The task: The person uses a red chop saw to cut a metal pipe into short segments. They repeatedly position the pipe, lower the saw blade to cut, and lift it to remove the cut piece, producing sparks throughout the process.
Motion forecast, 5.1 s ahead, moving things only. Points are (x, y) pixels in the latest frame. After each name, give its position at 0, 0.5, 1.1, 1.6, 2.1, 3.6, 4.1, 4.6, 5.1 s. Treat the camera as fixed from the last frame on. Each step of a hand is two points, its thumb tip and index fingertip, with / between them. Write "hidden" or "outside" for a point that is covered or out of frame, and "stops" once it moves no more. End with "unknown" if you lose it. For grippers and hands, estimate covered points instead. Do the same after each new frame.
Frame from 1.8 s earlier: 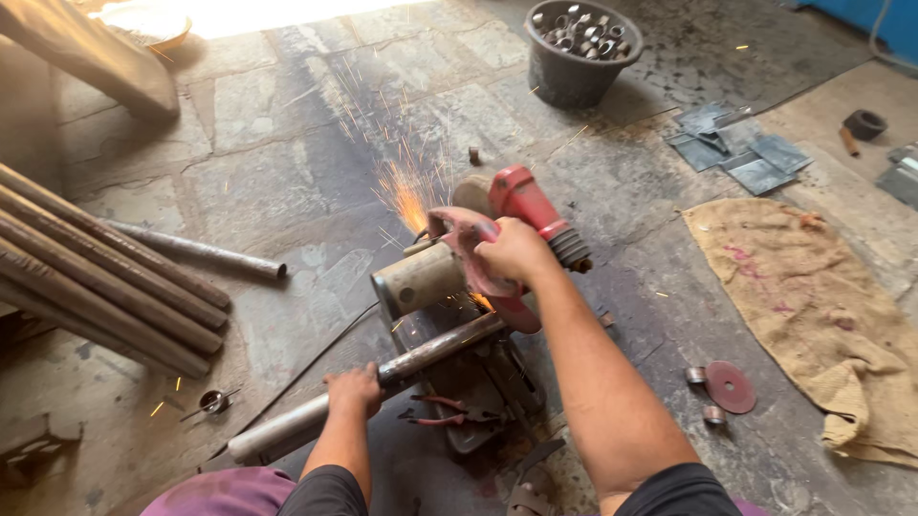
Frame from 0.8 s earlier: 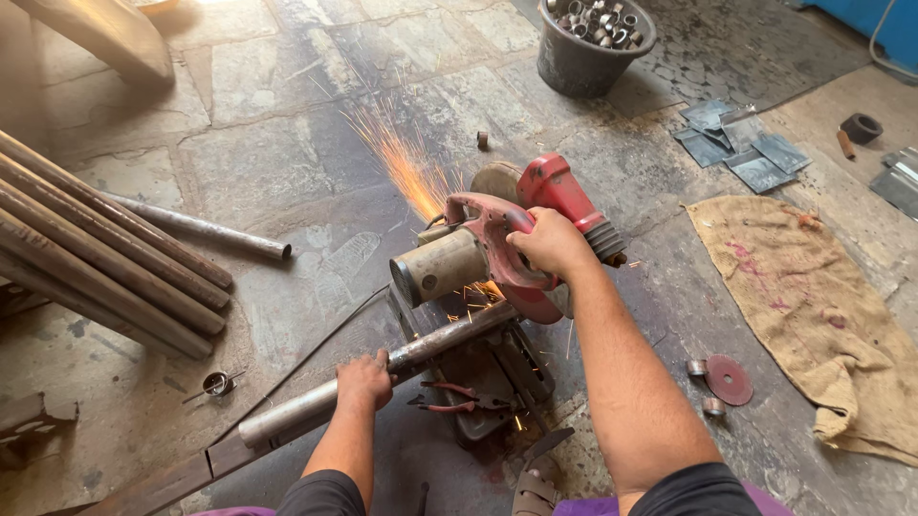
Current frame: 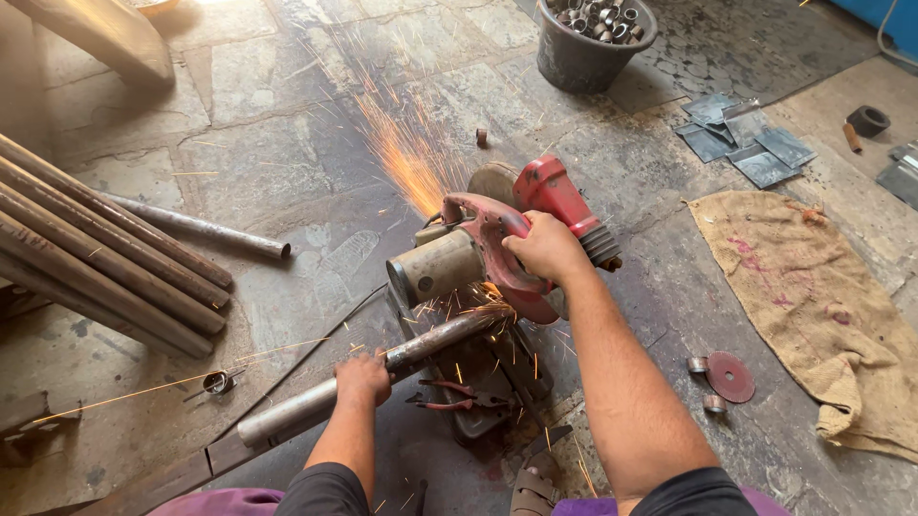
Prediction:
red chop saw: (493, 247) (492, 248) (495, 255) (499, 259) (498, 261) (503, 271) stops
right hand: (507, 243)/(514, 236) (507, 248)/(516, 238) (509, 255)/(517, 240) (514, 264)/(524, 245) (516, 269)/(525, 249) (524, 286)/(531, 264) (525, 290)/(533, 267) (528, 292)/(535, 270) (532, 294)/(539, 275)

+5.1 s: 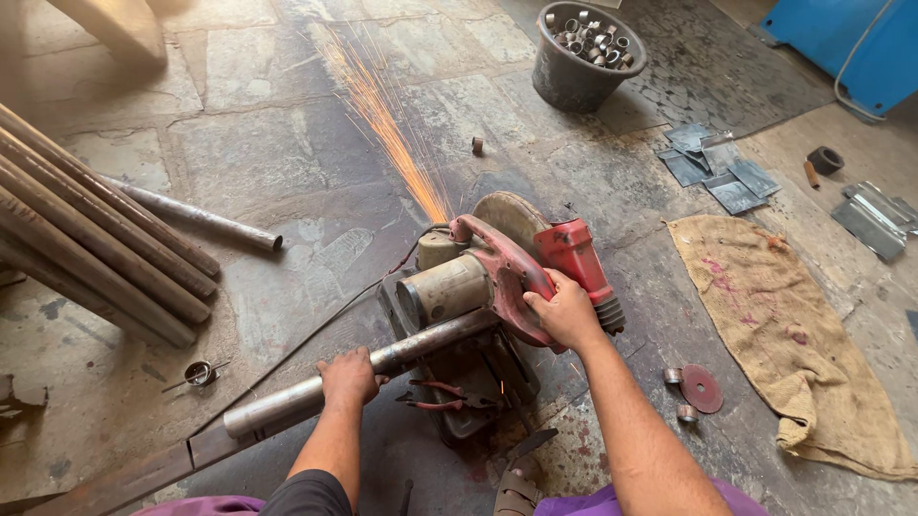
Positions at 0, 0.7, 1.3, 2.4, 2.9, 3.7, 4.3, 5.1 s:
red chop saw: (503, 277) (506, 276) (493, 226) (483, 213) (482, 216) (481, 213) (484, 212) (483, 224)
shiny steel pipe: (361, 368) (363, 369) (363, 369) (415, 360) (411, 361) (363, 363) (380, 356) (375, 355)
left hand: (388, 380)/(362, 358) (391, 382)/(365, 358) (372, 384)/(361, 357) (414, 373)/(420, 344) (409, 375)/(422, 350) (364, 380)/(366, 347) (368, 379)/(352, 360) (366, 373)/(346, 359)
right hand: (527, 296)/(534, 278) (531, 299)/(536, 281) (500, 211)/(505, 211) (488, 189)/(496, 192) (488, 190)/(495, 193) (489, 191)/(495, 193) (493, 193)/(496, 194) (499, 209)/(502, 212)

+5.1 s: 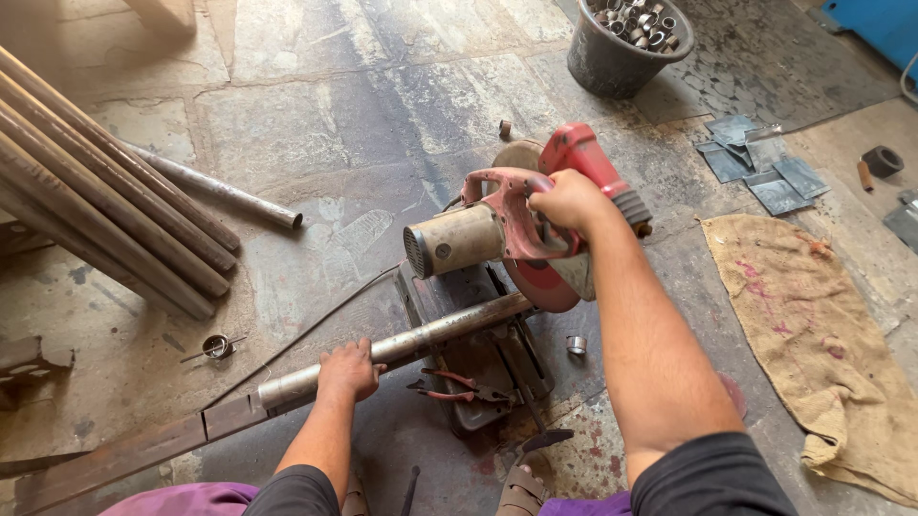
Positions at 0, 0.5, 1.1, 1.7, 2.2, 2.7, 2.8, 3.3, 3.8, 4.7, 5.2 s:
red chop saw: (515, 219) (521, 233) (522, 232) (523, 232) (523, 234) (524, 236) (524, 236) (524, 238) (527, 243) (526, 248) (529, 252)
right hand: (534, 205)/(537, 208) (538, 229)/(541, 230) (539, 230)/(543, 229) (540, 232)/(545, 229) (539, 233)/(545, 232) (540, 235)/(546, 233) (539, 235)/(546, 233) (540, 238)/(548, 235) (542, 245)/(549, 239) (543, 253)/(548, 244) (547, 261)/(553, 247)

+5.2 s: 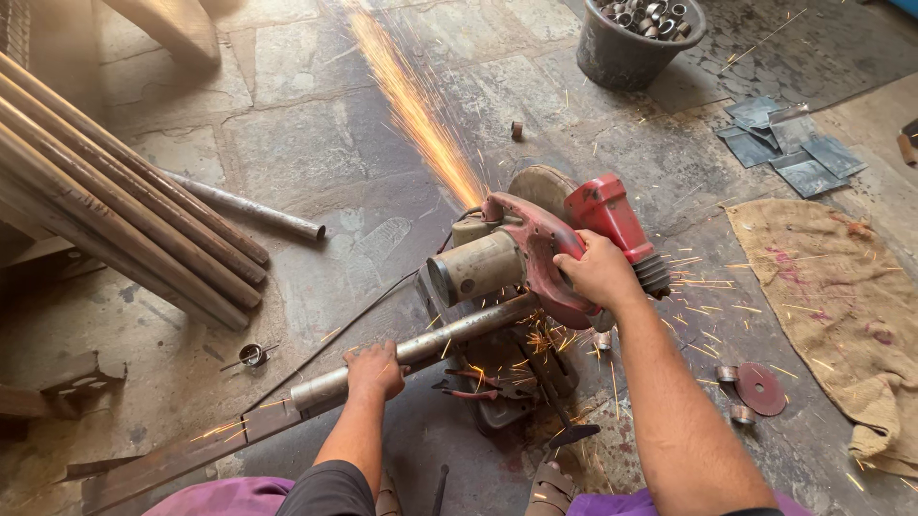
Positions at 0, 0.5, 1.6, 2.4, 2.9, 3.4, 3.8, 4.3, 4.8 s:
red chop saw: (539, 251) (540, 254) (540, 260) (541, 263) (541, 264) (543, 265) (544, 267) (532, 217) (523, 201)
shiny steel pipe: (416, 348) (415, 349) (413, 350) (413, 351) (413, 351) (414, 352) (415, 351) (422, 354) (399, 339)
left hand: (407, 368)/(389, 351) (408, 369)/(388, 350) (408, 369)/(388, 348) (408, 371)/(389, 351) (410, 373)/(389, 349) (412, 375)/(390, 351) (409, 375)/(390, 350) (390, 382)/(384, 359) (369, 366)/(376, 330)
right hand: (557, 259)/(563, 244) (557, 265)/(564, 249) (560, 278)/(569, 260) (561, 283)/(570, 262) (563, 285)/(573, 265) (564, 286)/(574, 266) (566, 292)/(576, 270) (538, 194)/(546, 197) (525, 167)/(538, 172)

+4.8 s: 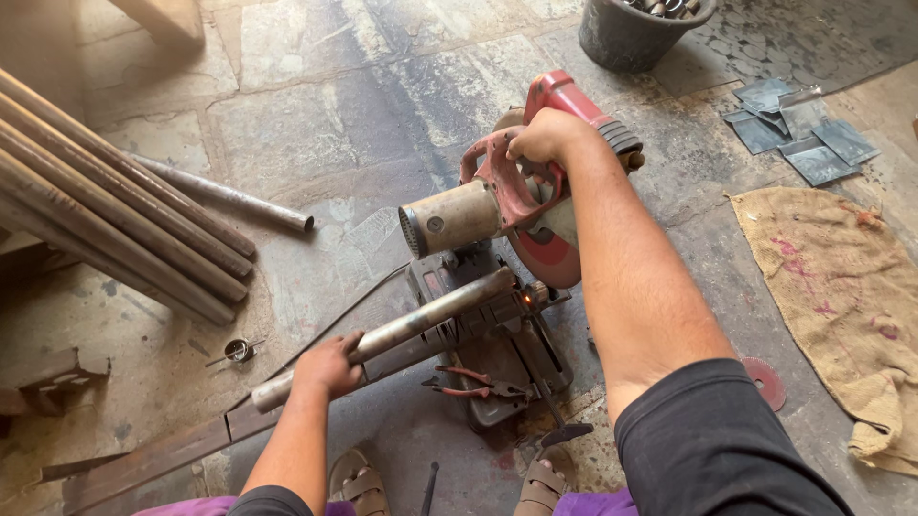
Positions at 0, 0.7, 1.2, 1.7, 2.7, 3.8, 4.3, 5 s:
red chop saw: (512, 192) (511, 194) (508, 195) (509, 204) (516, 230) stops
shiny steel pipe: (384, 338) (412, 369) (420, 350) (417, 351) stops
left hand: (352, 367)/(360, 329) (366, 393)/(377, 358) (391, 377)/(392, 343) stops
right hand: (514, 155)/(529, 161) (514, 157)/(526, 164) (514, 162)/(526, 169) (524, 181)/(533, 187) (535, 226)/(538, 227) (535, 229)/(539, 223) (534, 231)/(542, 227) (536, 234)/(545, 231)

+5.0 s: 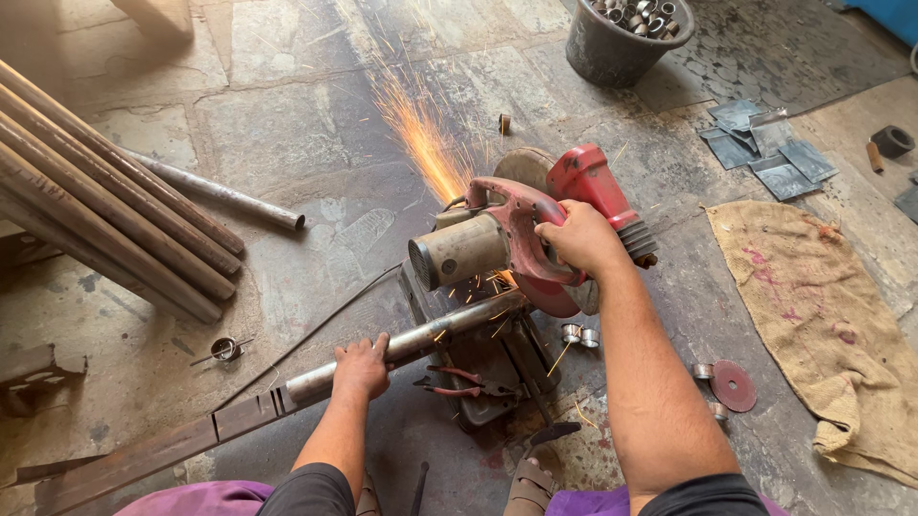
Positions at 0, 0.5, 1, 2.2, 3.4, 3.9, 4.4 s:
red chop saw: (522, 232) (523, 235) (526, 238) (526, 247) (528, 254) stops
right hand: (540, 231)/(548, 229) (538, 234)/(546, 232) (540, 239)/(546, 235) (545, 257)/(552, 243) (549, 272)/(557, 254) (549, 277)/(557, 258) (550, 281)/(559, 262)

